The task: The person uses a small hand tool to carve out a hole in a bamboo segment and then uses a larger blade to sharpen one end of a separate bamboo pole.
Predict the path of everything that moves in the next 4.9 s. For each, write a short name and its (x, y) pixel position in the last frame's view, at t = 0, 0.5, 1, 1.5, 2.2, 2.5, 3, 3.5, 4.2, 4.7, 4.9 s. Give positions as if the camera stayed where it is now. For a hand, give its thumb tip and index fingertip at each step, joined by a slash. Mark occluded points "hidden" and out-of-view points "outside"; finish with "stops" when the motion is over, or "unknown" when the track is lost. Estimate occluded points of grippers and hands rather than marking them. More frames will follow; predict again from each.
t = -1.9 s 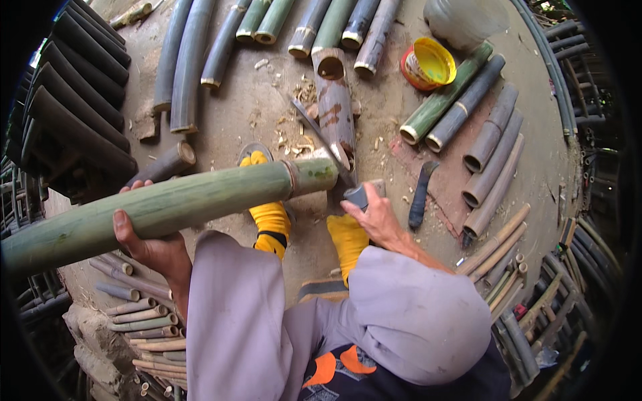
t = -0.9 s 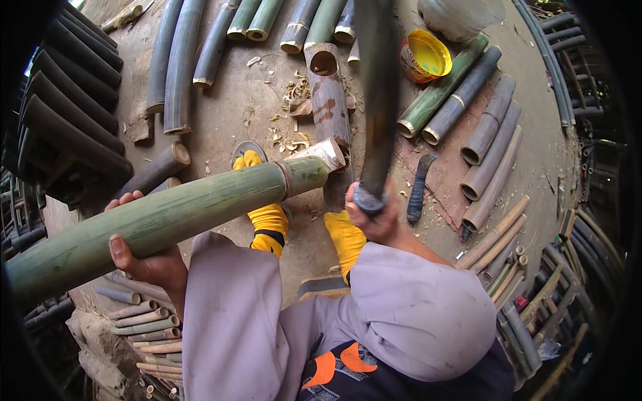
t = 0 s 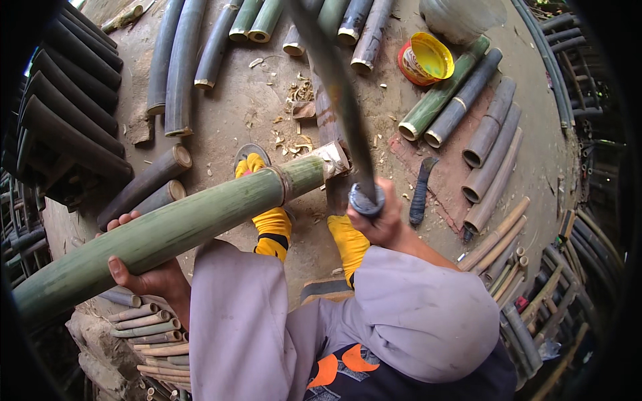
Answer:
machete with grey handle: (343, 100) (320, 143) (310, 148) (327, 109) (317, 140) (332, 175) (320, 141) (317, 144) (332, 167) (319, 135) (316, 115)
left hand: (112, 258)/(111, 224) (121, 267)/(106, 228) (97, 251)/(102, 218) (112, 275)/(96, 237) (101, 244)/(107, 214) (104, 259)/(109, 223) (118, 272)/(99, 232) (101, 260)/(106, 224) (107, 287)/(88, 240) (101, 277)/(97, 224) (91, 270)/(98, 233)
right hand: (343, 204)/(360, 173) (337, 194)/(352, 183) (336, 200)/(350, 187) (341, 202)/(354, 180) (342, 190)/(352, 180) (344, 198)/(355, 180) (340, 190)/(352, 189) (345, 192)/(354, 183) (340, 192)/(350, 179) (343, 190)/(355, 183) (349, 202)/(357, 176)

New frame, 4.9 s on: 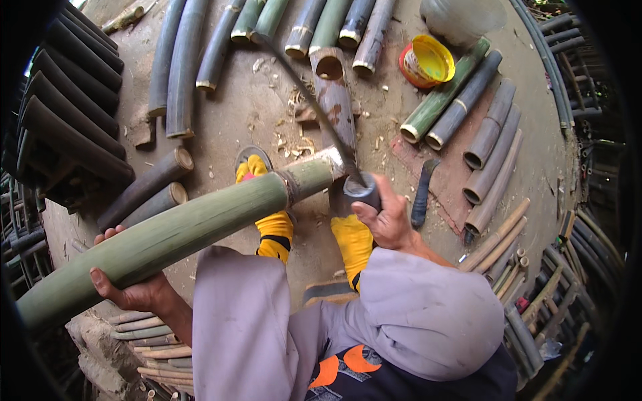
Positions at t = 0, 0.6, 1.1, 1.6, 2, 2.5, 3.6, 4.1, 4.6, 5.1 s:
long green bamboo pole: (181, 232) (181, 237) (180, 224) (178, 238) (196, 235) (238, 215) (178, 216) (177, 211) stops
machete with grey handle: (321, 118) (323, 143) (320, 146) (315, 144) (317, 149) (316, 152) (326, 135) (316, 144) (314, 124) (367, 106)
left hand: (92, 274)/(98, 236) (106, 287)/(93, 244) (91, 270)/(94, 230) (98, 287)/(92, 249) (119, 277)/(122, 252) (189, 265)/(173, 265) (120, 230)/(123, 186) (127, 231)/(129, 178) (132, 225)/(134, 174) (134, 222)/(136, 170)
right hand: (353, 205)/(361, 180) (348, 195)/(359, 187) (346, 196)/(357, 190) (342, 198)/(352, 188) (343, 197)/(353, 197) (341, 202)/(352, 189) (356, 210)/(367, 183) (342, 202)/(350, 186) (345, 202)/(354, 181) (350, 207)/(359, 182)

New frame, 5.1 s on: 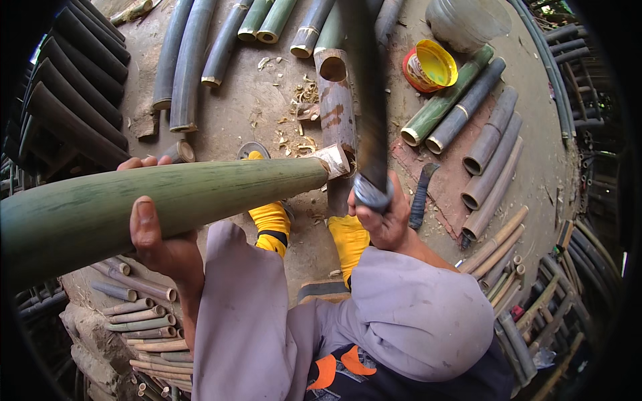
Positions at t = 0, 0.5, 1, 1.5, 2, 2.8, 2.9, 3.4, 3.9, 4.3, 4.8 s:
long green bamboo pole: (176, 198) (179, 205) (172, 204) (169, 206) (172, 206) (168, 212) (172, 213) (175, 222) (175, 218) (178, 211) (176, 210)
machete with grey handle: (369, 105) (353, 183) (321, 143) (316, 146) (312, 145) (324, 141) (316, 133) (322, 111) (335, 181) (314, 112) (347, 182)
left hand: (135, 205)/(140, 155) (140, 235)/(114, 174) (140, 233)/(112, 169) (117, 225)/(112, 180) (126, 234)/(120, 181) (126, 238)/(98, 182) (125, 245)/(100, 188) (130, 272)/(95, 197) (130, 266)/(99, 186) (113, 237)/(106, 189) (116, 235)/(120, 177)
right hand: (348, 203)/(358, 179) (340, 202)/(353, 184) (338, 192)/(349, 187) (341, 192)/(350, 184) (336, 197)/(349, 184) (339, 188)/(349, 188) (341, 191)/(349, 188) (340, 207)/(347, 192) (339, 206)/(349, 197) (347, 207)/(359, 177) (342, 201)/(356, 181)

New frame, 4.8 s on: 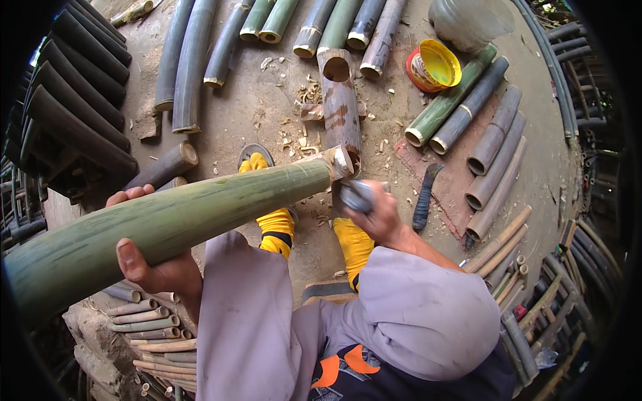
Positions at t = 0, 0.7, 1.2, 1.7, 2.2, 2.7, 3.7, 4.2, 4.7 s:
long green bamboo pole: (179, 219) (179, 216) (177, 230) (168, 224) (172, 232) (175, 226) (176, 221) (175, 228) (175, 229)
machete with grey handle: (348, 184) (323, 141) (302, 127) (310, 145) (322, 143) (314, 150) (320, 144) (309, 137) (318, 121)
left hand: (120, 246)/(122, 187) (120, 256)/(97, 204) (127, 271)/(97, 210) (108, 257)/(87, 205) (120, 265)/(101, 207) (120, 275)/(95, 207) (129, 270)/(96, 199) (139, 291)/(91, 208) (141, 296)/(95, 208)
right hand: (344, 204)/(357, 183) (343, 194)/(349, 188) (344, 217)/(350, 197) (338, 194)/(347, 184) (345, 195)/(356, 190) (338, 201)/(346, 199) (342, 205)/(353, 191) (342, 196)/(349, 187) (344, 204)/(352, 188)

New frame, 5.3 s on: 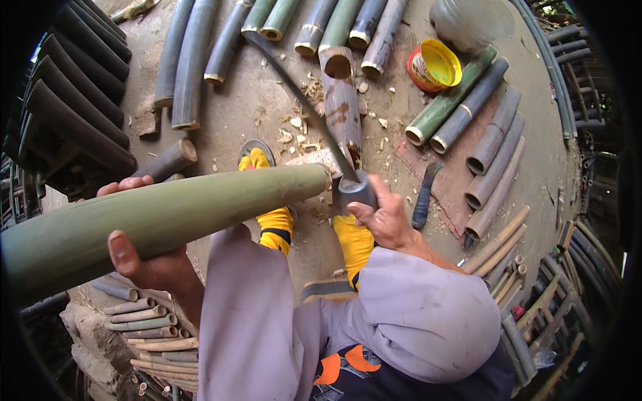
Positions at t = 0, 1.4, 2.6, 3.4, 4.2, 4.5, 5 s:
long green bamboo pole: (176, 211) (181, 225) (182, 216) (176, 217) (175, 221) stops
machete with grey handle: (316, 120) (348, 103) (331, 162) (325, 140) (326, 108) (317, 144) (329, 128)
left hand: (112, 237)/(111, 181) (130, 300)/(73, 204) (115, 261)/(105, 195) (115, 256)/(100, 196) (113, 269)/(89, 205) (126, 281)/(91, 205) (127, 290)/(91, 206)
right hand: (348, 208)/(357, 183) (353, 218)/(357, 195) (342, 205)/(354, 185) (346, 195)/(354, 187) (354, 195)/(357, 182) (340, 194)/(352, 189) (348, 202)/(352, 201)

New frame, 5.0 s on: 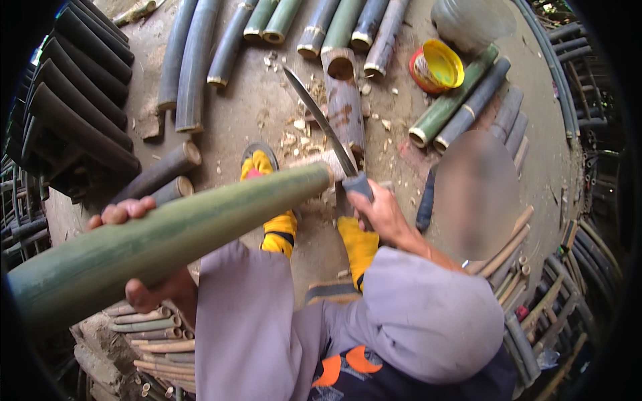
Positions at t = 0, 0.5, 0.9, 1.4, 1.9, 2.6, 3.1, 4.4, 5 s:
long green bamboo pole: (179, 232) (170, 231) (174, 233) (175, 236) (172, 242) (178, 234) (171, 234) (184, 250) (185, 241)
machete with grey handle: (327, 130) (308, 146) (316, 143) (315, 136) (325, 107) (336, 170) (311, 144) (327, 103) (331, 163)
left hand: (130, 299)/(91, 217) (108, 263)/(92, 207) (118, 283)/(83, 218) (129, 293)/(86, 220) (128, 301)/(83, 222) (117, 279)/(87, 223) (114, 279)/(102, 208) (147, 336)/(77, 247) (156, 332)/(79, 233)
right hand: (348, 204)/(353, 202) (344, 198)/(352, 182) (343, 196)/(355, 190) (347, 202)/(353, 191) (354, 203)/(353, 191) (346, 205)/(358, 183) (341, 197)/(353, 192) (350, 203)/(360, 178) (347, 200)/(359, 182)

